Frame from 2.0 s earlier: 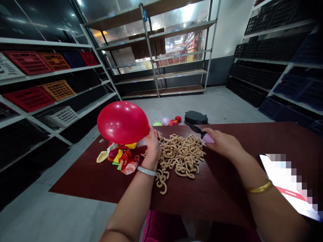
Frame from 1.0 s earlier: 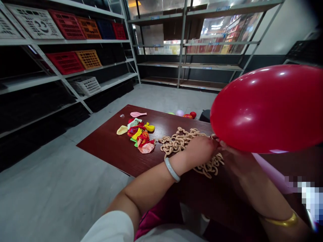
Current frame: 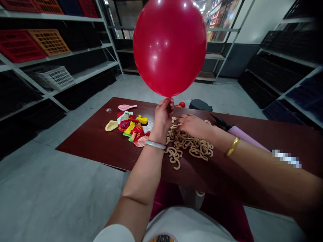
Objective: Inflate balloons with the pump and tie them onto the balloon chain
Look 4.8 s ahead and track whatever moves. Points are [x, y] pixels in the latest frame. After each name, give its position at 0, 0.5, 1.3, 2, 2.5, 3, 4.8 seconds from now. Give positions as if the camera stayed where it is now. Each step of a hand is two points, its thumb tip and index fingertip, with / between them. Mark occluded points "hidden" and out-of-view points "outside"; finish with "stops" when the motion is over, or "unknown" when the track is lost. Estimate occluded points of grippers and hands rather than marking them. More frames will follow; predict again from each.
red balloon: [170, 46] [184, 79] [191, 74] [189, 72] [184, 79] [182, 62] [208, 70]
tan rope balloon chain: [188, 143] [195, 135] [197, 135] [195, 136] [196, 136] [199, 134] [196, 137]
left hand: [171, 98]/[172, 102] [173, 97]/[175, 102] [183, 98]/[183, 104] [188, 103]/[188, 107] [188, 104]/[188, 104] [188, 106]/[187, 108] [195, 112]/[193, 118]
right hand: [181, 131]/[177, 132] [198, 97]/[193, 101] [195, 102]/[194, 107] [193, 108]/[194, 109] [195, 106]/[190, 108] [205, 95]/[204, 100] [197, 117]/[197, 117]

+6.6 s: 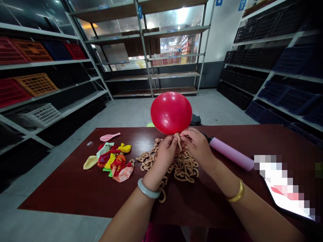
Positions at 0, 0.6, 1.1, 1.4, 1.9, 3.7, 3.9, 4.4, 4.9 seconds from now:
red balloon: [171, 113] [176, 110] [170, 111] [169, 108] [178, 107] hidden hidden hidden hidden
yellow balloon: [125, 149] [125, 149] [125, 149] [125, 149] [125, 149] hidden [159, 127] [187, 138] [168, 130]
left hand: [178, 137]/[180, 141] [178, 138]/[181, 139] [180, 140]/[183, 144] [185, 142]/[185, 149] [177, 138]/[179, 144] [148, 134]/[140, 127] [143, 130]/[149, 125] [187, 149]/[188, 152] [164, 132]/[168, 133]
right hand: [182, 136]/[181, 138] [181, 138]/[180, 141] [181, 139]/[180, 138] [189, 131]/[188, 130] [184, 134]/[182, 134] [139, 125]/[144, 127] [152, 119]/[154, 121] [184, 131]/[187, 132] [211, 142]/[214, 133]

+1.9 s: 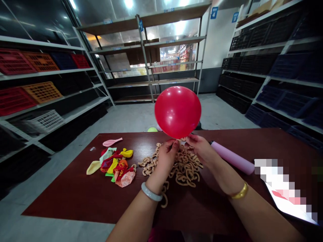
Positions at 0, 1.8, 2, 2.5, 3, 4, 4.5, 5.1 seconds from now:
pink and black hand pump: [229, 155] [229, 155] [229, 155] [229, 155] [223, 153] [190, 150] [192, 150] [193, 152]
yellow balloon: [127, 153] hidden [159, 132] [187, 142] [169, 135] [150, 138] [153, 139] [157, 139]
left hand: [177, 142]/[179, 148] [150, 139]/[142, 132] [145, 135]/[151, 130] [188, 152]/[189, 156] [165, 136]/[169, 137] [155, 134]/[157, 135] [160, 134]/[162, 136] [166, 137]/[167, 135]
right hand: [184, 138]/[183, 138] [141, 130]/[145, 132] [153, 125]/[155, 126] [184, 135]/[187, 136] [211, 146]/[213, 137] [189, 154]/[186, 140] [191, 155]/[187, 141] [191, 157]/[186, 143]

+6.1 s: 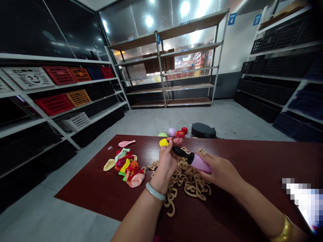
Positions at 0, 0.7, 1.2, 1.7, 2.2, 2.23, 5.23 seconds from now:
yellow balloon: [164, 143] [165, 144] [154, 145] [150, 143] [158, 146] [157, 147] [140, 144]
left hand: [173, 140]/[172, 139] [175, 142]/[176, 136] [160, 140]/[159, 133] [156, 138]/[156, 130] [170, 139]/[167, 134] [170, 140]/[167, 134] [158, 139]/[159, 150]

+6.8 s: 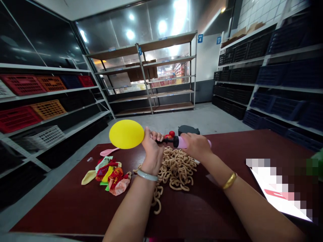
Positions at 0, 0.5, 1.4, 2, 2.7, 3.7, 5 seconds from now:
yellow balloon: [127, 134] [129, 137] [118, 138] [124, 137] [133, 137] [134, 135] [121, 138]
left hand: [148, 126]/[150, 137] [151, 129]/[154, 138] [141, 128]/[144, 138] [146, 129]/[150, 138] [155, 130]/[161, 141] [156, 131]/[162, 141] [146, 131]/[149, 140]
right hand: [181, 145]/[183, 137] [185, 143]/[187, 137] [187, 143]/[189, 138] [185, 146]/[187, 140] [181, 147]/[184, 141] [184, 146]/[186, 141] [186, 148]/[188, 141]

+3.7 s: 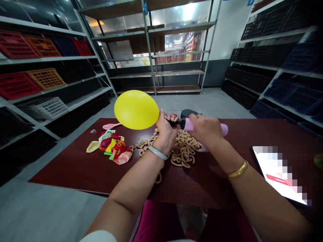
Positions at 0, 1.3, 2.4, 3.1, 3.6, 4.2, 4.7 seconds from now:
yellow balloon: [136, 110] [122, 111] [112, 113] [139, 115] [106, 113] [138, 115] [97, 112]
left hand: [161, 107]/[166, 119] [149, 107]/[152, 116] [142, 106]/[145, 115] [163, 113]/[166, 122] [138, 105]/[141, 114] [163, 112]/[167, 122] [134, 102]/[138, 112]
right hand: [189, 127]/[191, 121] [190, 129]/[193, 122] [192, 127]/[195, 121] [188, 132]/[190, 126] [193, 126]/[198, 120] [188, 131]/[190, 126] [193, 126]/[198, 121]

